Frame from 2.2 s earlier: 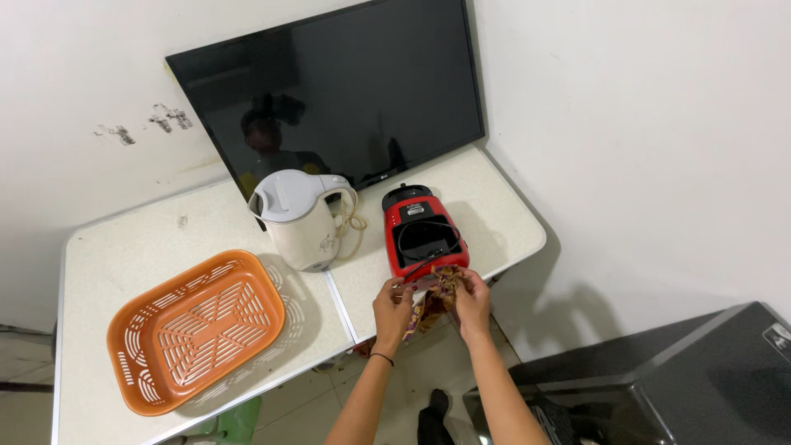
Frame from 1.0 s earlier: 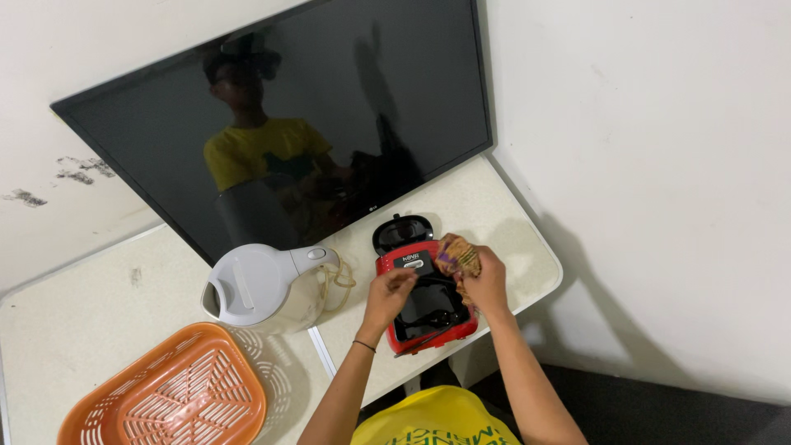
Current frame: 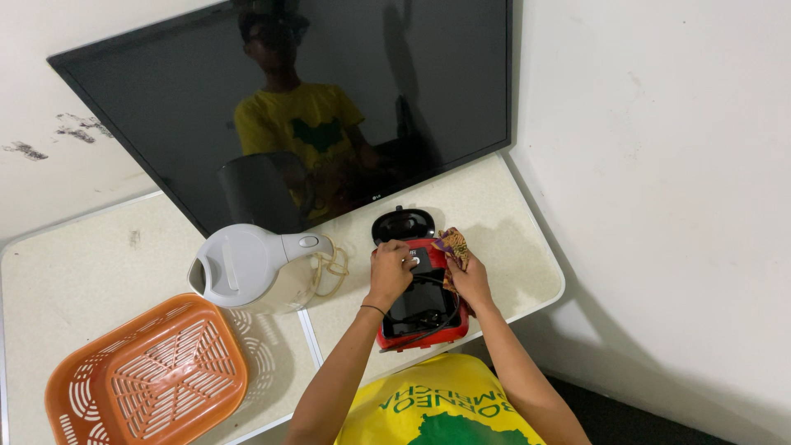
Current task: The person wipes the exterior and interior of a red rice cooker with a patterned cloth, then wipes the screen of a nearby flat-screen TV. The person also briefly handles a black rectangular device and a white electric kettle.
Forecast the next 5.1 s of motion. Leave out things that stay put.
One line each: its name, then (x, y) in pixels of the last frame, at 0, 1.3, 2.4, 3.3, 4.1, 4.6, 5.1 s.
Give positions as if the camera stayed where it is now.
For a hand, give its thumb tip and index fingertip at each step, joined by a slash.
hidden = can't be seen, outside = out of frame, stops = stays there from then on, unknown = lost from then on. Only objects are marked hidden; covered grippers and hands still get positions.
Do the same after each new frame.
patterned cloth: (454, 251) (518, 270) (472, 276) (487, 302) (429, 339) (435, 347) (452, 373)
small black rectangular insert: (418, 260) (496, 243) (492, 264) stops
black power cord: (423, 309) (423, 309) (422, 305) (417, 313) (411, 288) (446, 266) (410, 347)
left hand: (412, 262)/(410, 263) (494, 268)/(498, 266) (441, 286)/(439, 280) (417, 348)/(417, 343) (403, 368)/(412, 361) (397, 393)/(403, 388) (410, 393)/(419, 335)
right hand: (449, 258)/(449, 249) (524, 264)/(520, 255) (498, 279)/(494, 270) (491, 316)/(495, 306) (447, 329)/(432, 305) (439, 314)/(440, 250) (455, 371)/(420, 341)

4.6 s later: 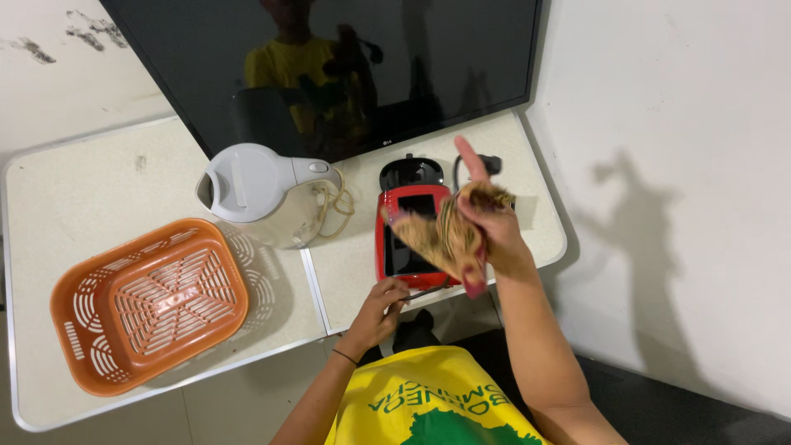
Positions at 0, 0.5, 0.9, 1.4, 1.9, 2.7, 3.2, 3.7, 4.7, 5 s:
patterned cloth: (447, 235) (461, 263) (413, 225) (430, 229) (429, 225) (444, 239) (473, 238) (435, 279) (397, 269) (397, 277)
black power cord: (461, 179) (425, 248) (418, 231) (409, 211) (414, 213) (418, 208) (437, 175) (423, 236) (420, 220) (423, 230)
left hand: (401, 303)/(406, 298) (420, 276)/(432, 229) (433, 254)/(423, 242) (376, 201)/(379, 227) (388, 204)/(390, 220) (388, 182)/(372, 213) (404, 194)/(415, 187) (442, 238)/(444, 233) (408, 249)/(396, 221) (419, 249)/(409, 232)
right hand: (456, 197)/(460, 146) (464, 261)/(432, 234) (396, 256)/(392, 192) (427, 239)/(439, 190) (423, 241)/(437, 198) (437, 241)/(447, 204) (465, 208)/(468, 200) (424, 260)/(424, 238) (393, 262)/(393, 239) (383, 277)/(388, 251)

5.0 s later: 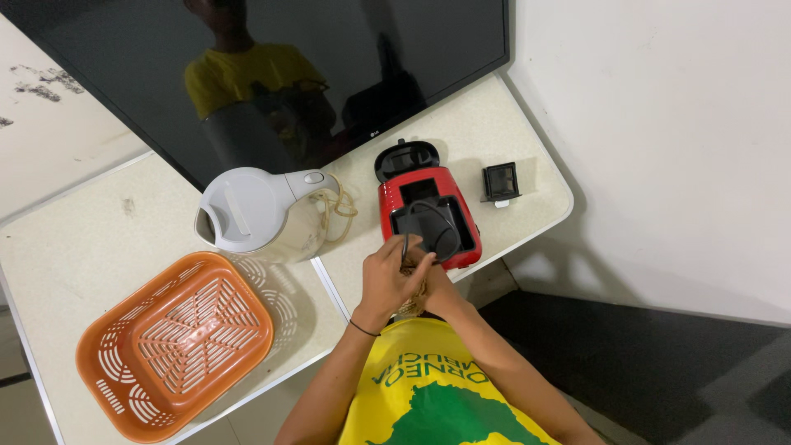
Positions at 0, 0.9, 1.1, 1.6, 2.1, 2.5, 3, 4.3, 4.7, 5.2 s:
patterned cloth: (414, 287) (391, 288) (387, 304) (394, 321) (425, 311) (476, 288) (476, 233) (423, 237) (411, 238) (407, 253)
red cooker with black lid: (426, 216) (426, 216) (426, 216) (426, 216) (426, 216) (426, 216) (426, 216) (414, 229) stops
black power cord: (428, 231) (377, 233) (370, 239) (341, 257) (301, 265) (358, 253) (360, 237) (335, 258) stops
left hand: (432, 258)/(418, 242) (383, 251)/(380, 253) (371, 259)/(371, 264) (337, 273)/(344, 284) (297, 276)/(306, 295) (371, 263)/(362, 264) (363, 245)/(368, 241) (385, 237)/(374, 216) (385, 250)/(366, 221) (392, 233)/(368, 226)
right hand: (401, 290)/(399, 262) (382, 280)/(382, 254) (377, 306)/(372, 280) (396, 325)/(380, 296) (425, 323)/(410, 292) (485, 250)/(485, 249) (478, 225)/(499, 214) (412, 260)/(409, 232) (407, 265)/(406, 253) (405, 269)/(417, 271)

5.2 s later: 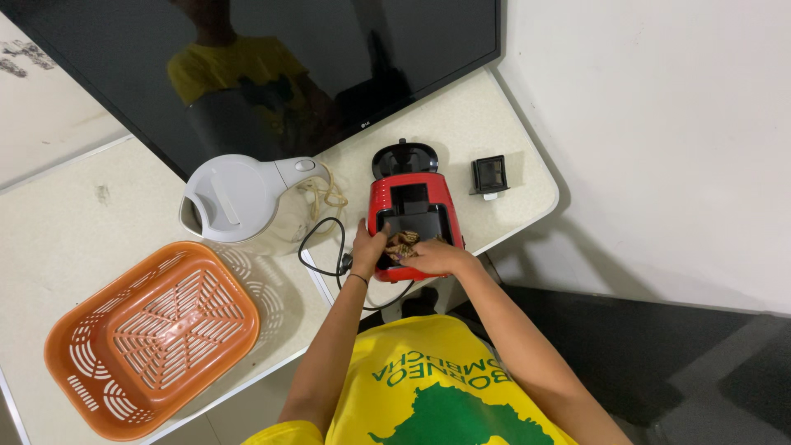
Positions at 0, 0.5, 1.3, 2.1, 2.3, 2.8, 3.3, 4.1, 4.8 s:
patterned cloth: (403, 245) (417, 220) (430, 239) (450, 241) (418, 254) (435, 223) (436, 259) (573, 204) (431, 223)
red cooker with black lid: (414, 222) (408, 199) (421, 208) (447, 206) (454, 205) (442, 204) (449, 201) (445, 211) (451, 212)
left hand: (388, 225)/(362, 218) (383, 220)/(360, 185) (400, 235)/(374, 188) (422, 230)/(400, 174) (427, 230)/(406, 174) (419, 223)/(393, 172) (427, 230)/(398, 173) (428, 249)/(403, 189) (421, 228)/(416, 180)
right hand: (402, 261)/(414, 263) (403, 246)/(416, 216) (422, 264)/(422, 244) (449, 271)/(444, 239) (417, 275)/(404, 259) (434, 242)/(436, 197) (445, 249)/(445, 245) (623, 152)/(598, 158) (417, 241)/(411, 223)

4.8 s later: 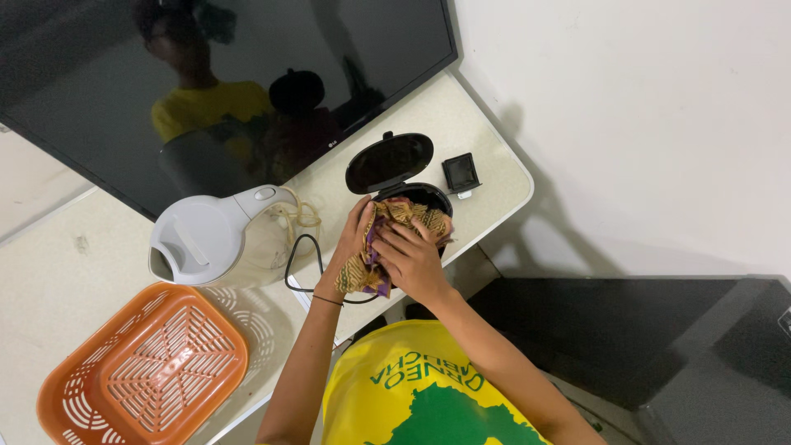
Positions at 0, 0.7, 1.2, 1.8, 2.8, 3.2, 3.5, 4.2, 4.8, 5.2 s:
patterned cloth: (393, 237) (441, 228) (482, 216) (445, 229) (416, 241) (416, 241) (419, 242) (408, 237) (399, 245) (386, 254)
red cooker with black lid: (409, 225) (406, 226) (405, 231) (408, 226) (394, 243) (392, 246) (393, 248) (389, 240) stops
left hand: (387, 242)/(373, 196) (407, 274)/(383, 206) (399, 279)/(367, 201) (404, 267)/(367, 192) (400, 287)/(341, 206) (397, 290)/(339, 210) (398, 289)/(360, 216) (393, 278)/(335, 204) (398, 284)/(340, 211) (378, 261)/(337, 212)
right hand: (381, 257)/(372, 240) (434, 238)/(446, 224) (500, 226)/(512, 212) (450, 237)/(459, 219) (391, 250)/(402, 223) (382, 250)/(387, 235) (375, 253)/(381, 230) (392, 278)/(406, 234) (390, 237)/(396, 230) (363, 281)/(359, 261)

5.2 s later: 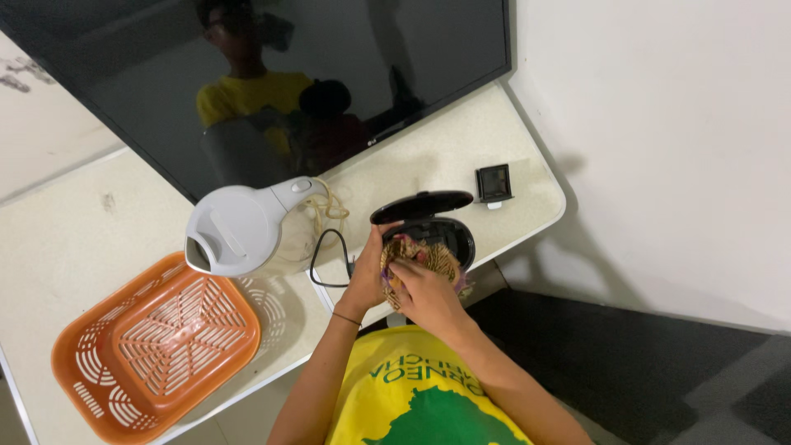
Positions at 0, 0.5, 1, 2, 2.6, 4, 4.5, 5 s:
patterned cloth: (420, 263) (424, 270) (432, 265) (458, 222) (454, 239) (439, 209) (402, 146) (402, 146)
red cooker with black lid: (426, 250) (430, 250) (427, 250) (423, 248) (424, 246) (417, 235) (408, 204) (408, 204)
left hand: (411, 269)/(377, 215) (399, 263)/(381, 211) (393, 246)/(396, 224) (419, 293)/(373, 213) (419, 290)/(376, 209) (353, 161)/(358, 166) (358, 162)/(350, 168) (354, 162)/(351, 163)
right hand: (395, 288)/(392, 267) (388, 266)/(394, 238) (369, 287)/(390, 266) (465, 246)/(460, 231) (413, 242)/(441, 229) (418, 247)/(442, 226) (440, 244)/(414, 217) outside

